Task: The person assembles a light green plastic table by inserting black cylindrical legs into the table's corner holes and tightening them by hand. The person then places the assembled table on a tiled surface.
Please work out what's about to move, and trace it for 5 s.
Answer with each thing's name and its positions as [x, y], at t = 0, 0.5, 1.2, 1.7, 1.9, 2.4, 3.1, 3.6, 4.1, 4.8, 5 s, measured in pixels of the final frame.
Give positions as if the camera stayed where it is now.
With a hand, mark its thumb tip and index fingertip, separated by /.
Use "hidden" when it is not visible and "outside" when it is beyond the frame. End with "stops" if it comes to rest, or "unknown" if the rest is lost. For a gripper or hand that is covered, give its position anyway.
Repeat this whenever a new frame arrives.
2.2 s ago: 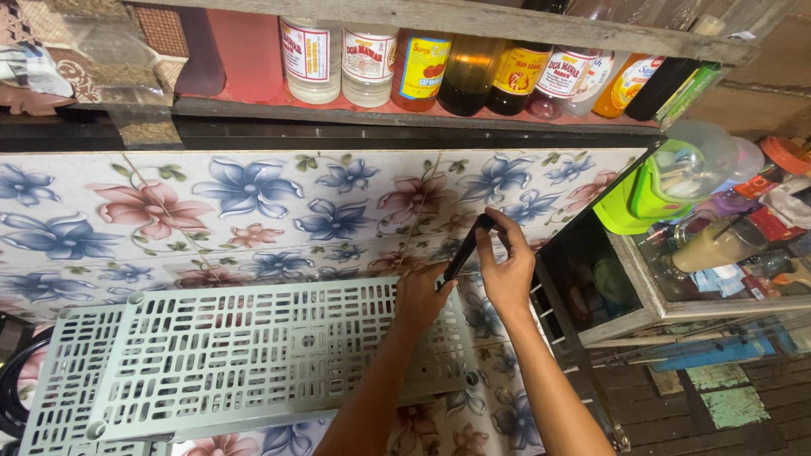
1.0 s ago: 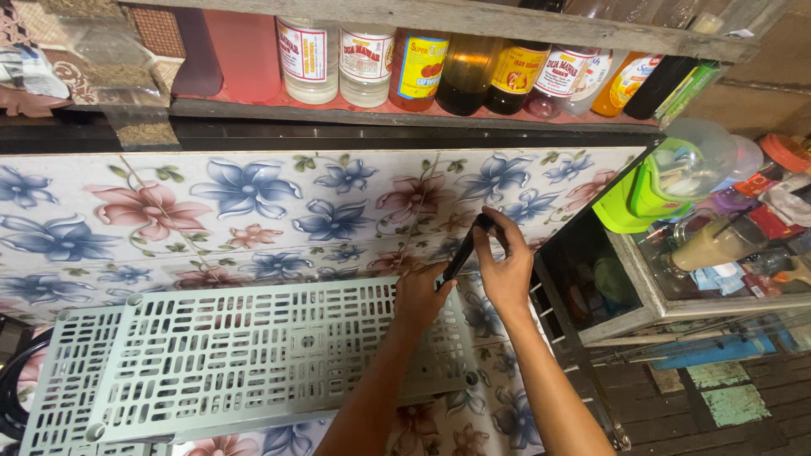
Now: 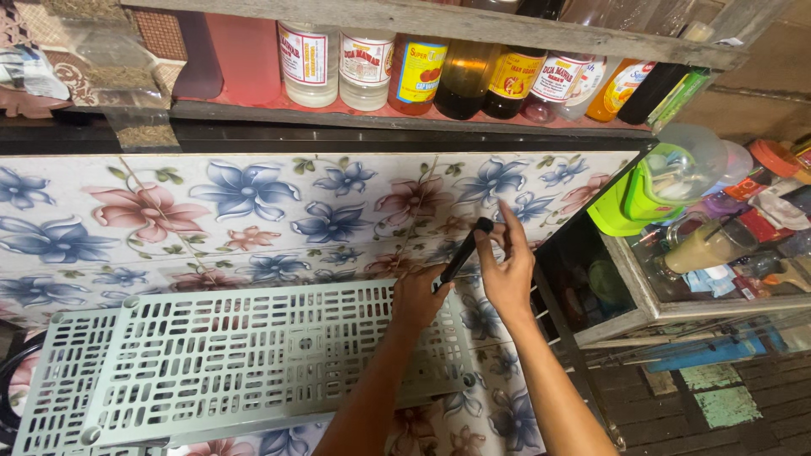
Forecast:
black cylindrical leg: [461, 255] [463, 257] [464, 257] [463, 257] [462, 258] [464, 257] [466, 257] [469, 263] [341, 296] outside outside
left hand: [454, 286]/[446, 268] [456, 285]/[444, 265] [454, 287]/[446, 268] [455, 286]/[444, 266] [455, 285]/[444, 265] [455, 286]/[445, 266] [454, 287]/[445, 268] [418, 274]/[417, 249] [296, 321]/[280, 295] outside outside
right hand: [477, 235]/[497, 205] [475, 233]/[490, 213] [477, 234]/[489, 213] [473, 235]/[485, 216] [478, 236]/[489, 209] [478, 234]/[489, 212] [486, 231]/[491, 203] [530, 255]/[537, 238] [387, 295]/[408, 271] [5, 446]/[19, 391] outside

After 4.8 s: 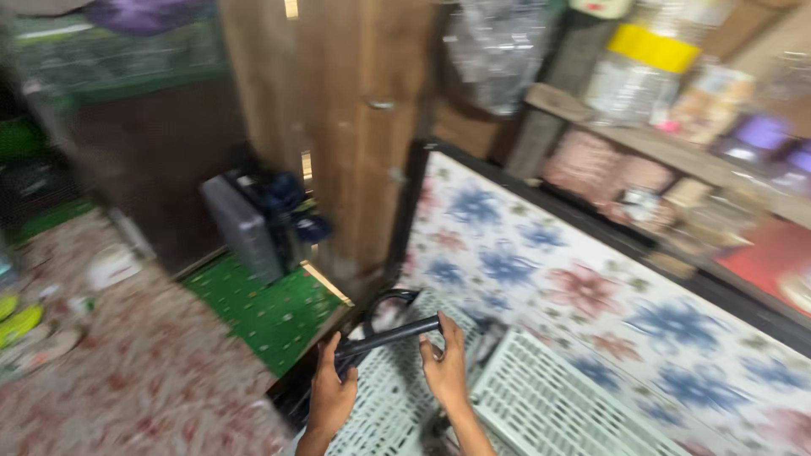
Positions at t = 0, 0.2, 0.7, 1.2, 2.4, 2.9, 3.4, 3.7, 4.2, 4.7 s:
black cylindrical leg: [389, 337] [337, 364] [324, 375] [327, 370] hidden hidden hidden hidden hidden hidden
left hand: [354, 369]/[333, 333] [316, 397]/[297, 366] [330, 417]/[300, 391] [334, 423]/[304, 392] [494, 409]/[486, 372] [504, 403]/[493, 364] [539, 362]/[516, 320] [576, 403]/[556, 353] [549, 424]/[551, 386] [482, 400]/[470, 370]
right hand: [424, 338]/[440, 313] [371, 347]/[380, 319] [353, 361]/[352, 336] [364, 376]/[362, 354] outside outside outside outside/[722, 455] [549, 424]/[563, 389] [503, 417]/[511, 366]

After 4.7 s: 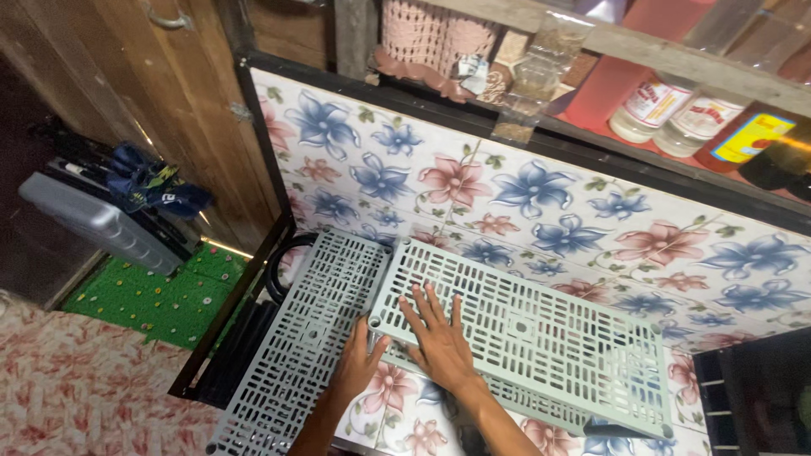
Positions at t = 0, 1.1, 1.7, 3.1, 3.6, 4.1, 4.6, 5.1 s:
left hand: [387, 338]/[374, 312] [394, 340]/[369, 313] [392, 335]/[384, 325] [388, 332]/[384, 322] [387, 333]/[384, 323] [404, 304]/[385, 281] [448, 327]/[444, 309] [575, 425]/[609, 398]
right hand: [405, 348]/[403, 299] [423, 348]/[398, 298] [420, 349]/[397, 300] [418, 345]/[397, 296] [418, 346]/[399, 299] [421, 352]/[428, 308] [581, 410]/[592, 379] [645, 436]/[659, 419]

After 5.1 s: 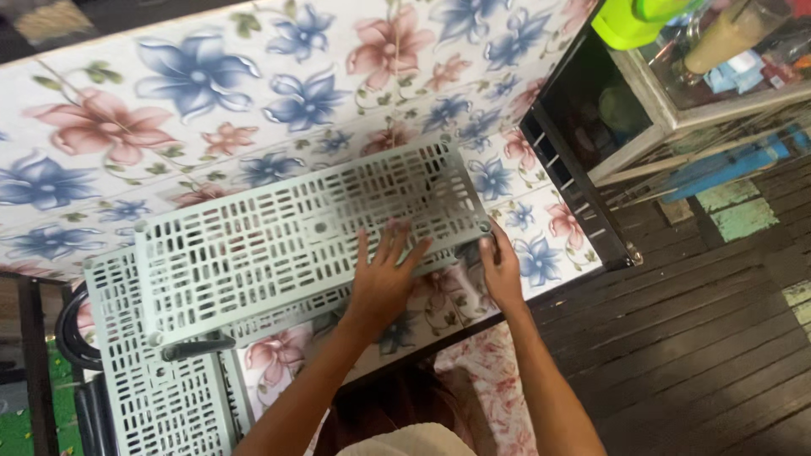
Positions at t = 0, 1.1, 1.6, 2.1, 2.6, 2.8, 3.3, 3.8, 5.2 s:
light green perforated plastic panel: [317, 231] [313, 228] [313, 227] [315, 228] [318, 228] [324, 225] [324, 226] [323, 210] [320, 224]
left hand: [419, 280]/[427, 238] [447, 237]/[484, 206] [455, 220]/[462, 191] [468, 227]/[466, 186] [457, 219]/[474, 185] [453, 223]/[471, 194] [463, 233]/[485, 196] [469, 209]/[481, 175] [362, 260]/[349, 220]
right hand: [482, 243]/[490, 218] [453, 225]/[457, 219] [457, 217]/[457, 215] [459, 221]/[457, 216] [464, 221]/[464, 209] [469, 216]/[470, 208] [468, 225]/[474, 215] [467, 219]/[470, 223] [485, 190]/[489, 172]

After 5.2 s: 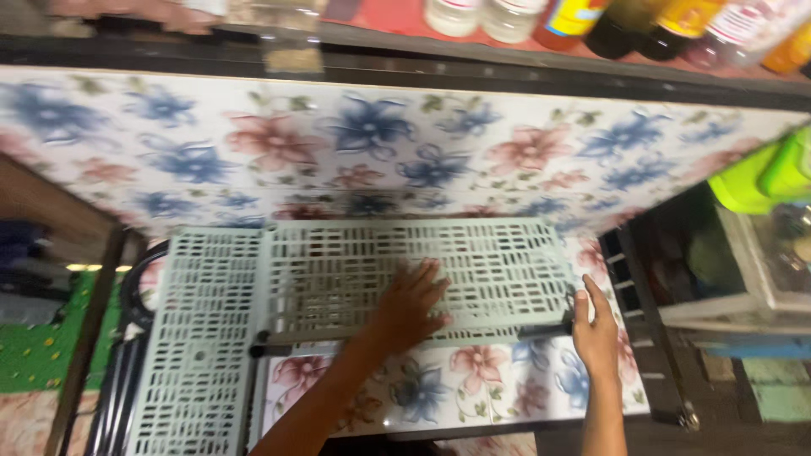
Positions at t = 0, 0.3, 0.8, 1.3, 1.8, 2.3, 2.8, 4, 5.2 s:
light green perforated plastic panel: [416, 275] [416, 275] [416, 275] [416, 267] [410, 266] [406, 267] [409, 270] [396, 262] [414, 258]
left hand: [448, 321]/[446, 280] [355, 294]/[347, 256] [270, 256]/[260, 231] [276, 252]/[257, 215] [290, 248]/[281, 223] [296, 243]/[288, 218] [292, 239]/[287, 214] [293, 255]/[286, 214] [348, 265]/[338, 223]
right hand: [580, 295]/[585, 277] [516, 287]/[534, 267] [371, 270]/[381, 245] [304, 223]/[319, 217] [296, 221]/[317, 220] [293, 213]/[315, 222] [297, 214]/[319, 221] [369, 243]/[369, 211] [387, 251]/[384, 218]

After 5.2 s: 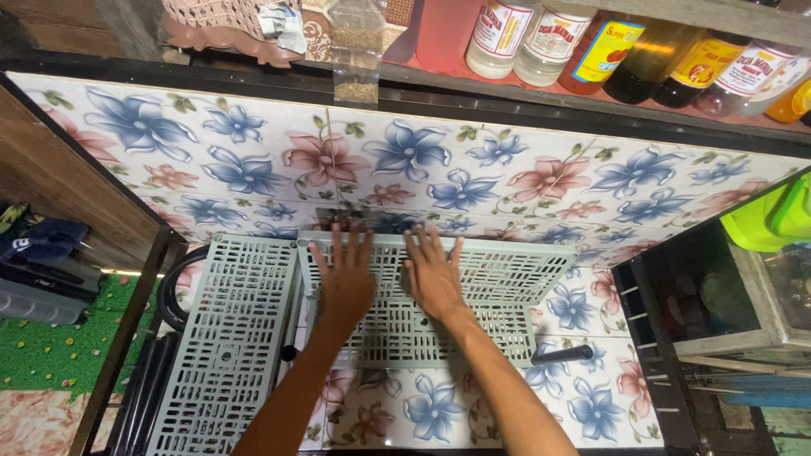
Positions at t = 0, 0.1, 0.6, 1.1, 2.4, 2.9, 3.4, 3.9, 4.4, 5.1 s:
light green perforated plastic panel: [433, 270] [434, 269] [433, 272] [431, 267] [432, 267] [434, 269] [434, 259] [374, 246] [143, 267] [170, 352]
left hand: [371, 273]/[366, 233] [396, 263]/[389, 231] [347, 256]/[325, 226] [321, 248]/[297, 226] [412, 249]/[399, 218] [490, 287]/[486, 244] [500, 287]/[500, 241] [440, 274]/[437, 213] [150, 283]/[53, 227] [148, 311]/[113, 298]
right hand: [409, 260]/[409, 230] [399, 263]/[399, 233] [512, 257]/[515, 237] [566, 257]/[582, 248] [520, 305]/[499, 298] [459, 295]/[442, 280] [462, 303]/[442, 287] [425, 298]/[400, 285] [309, 320]/[268, 310] [245, 359]/[244, 348]

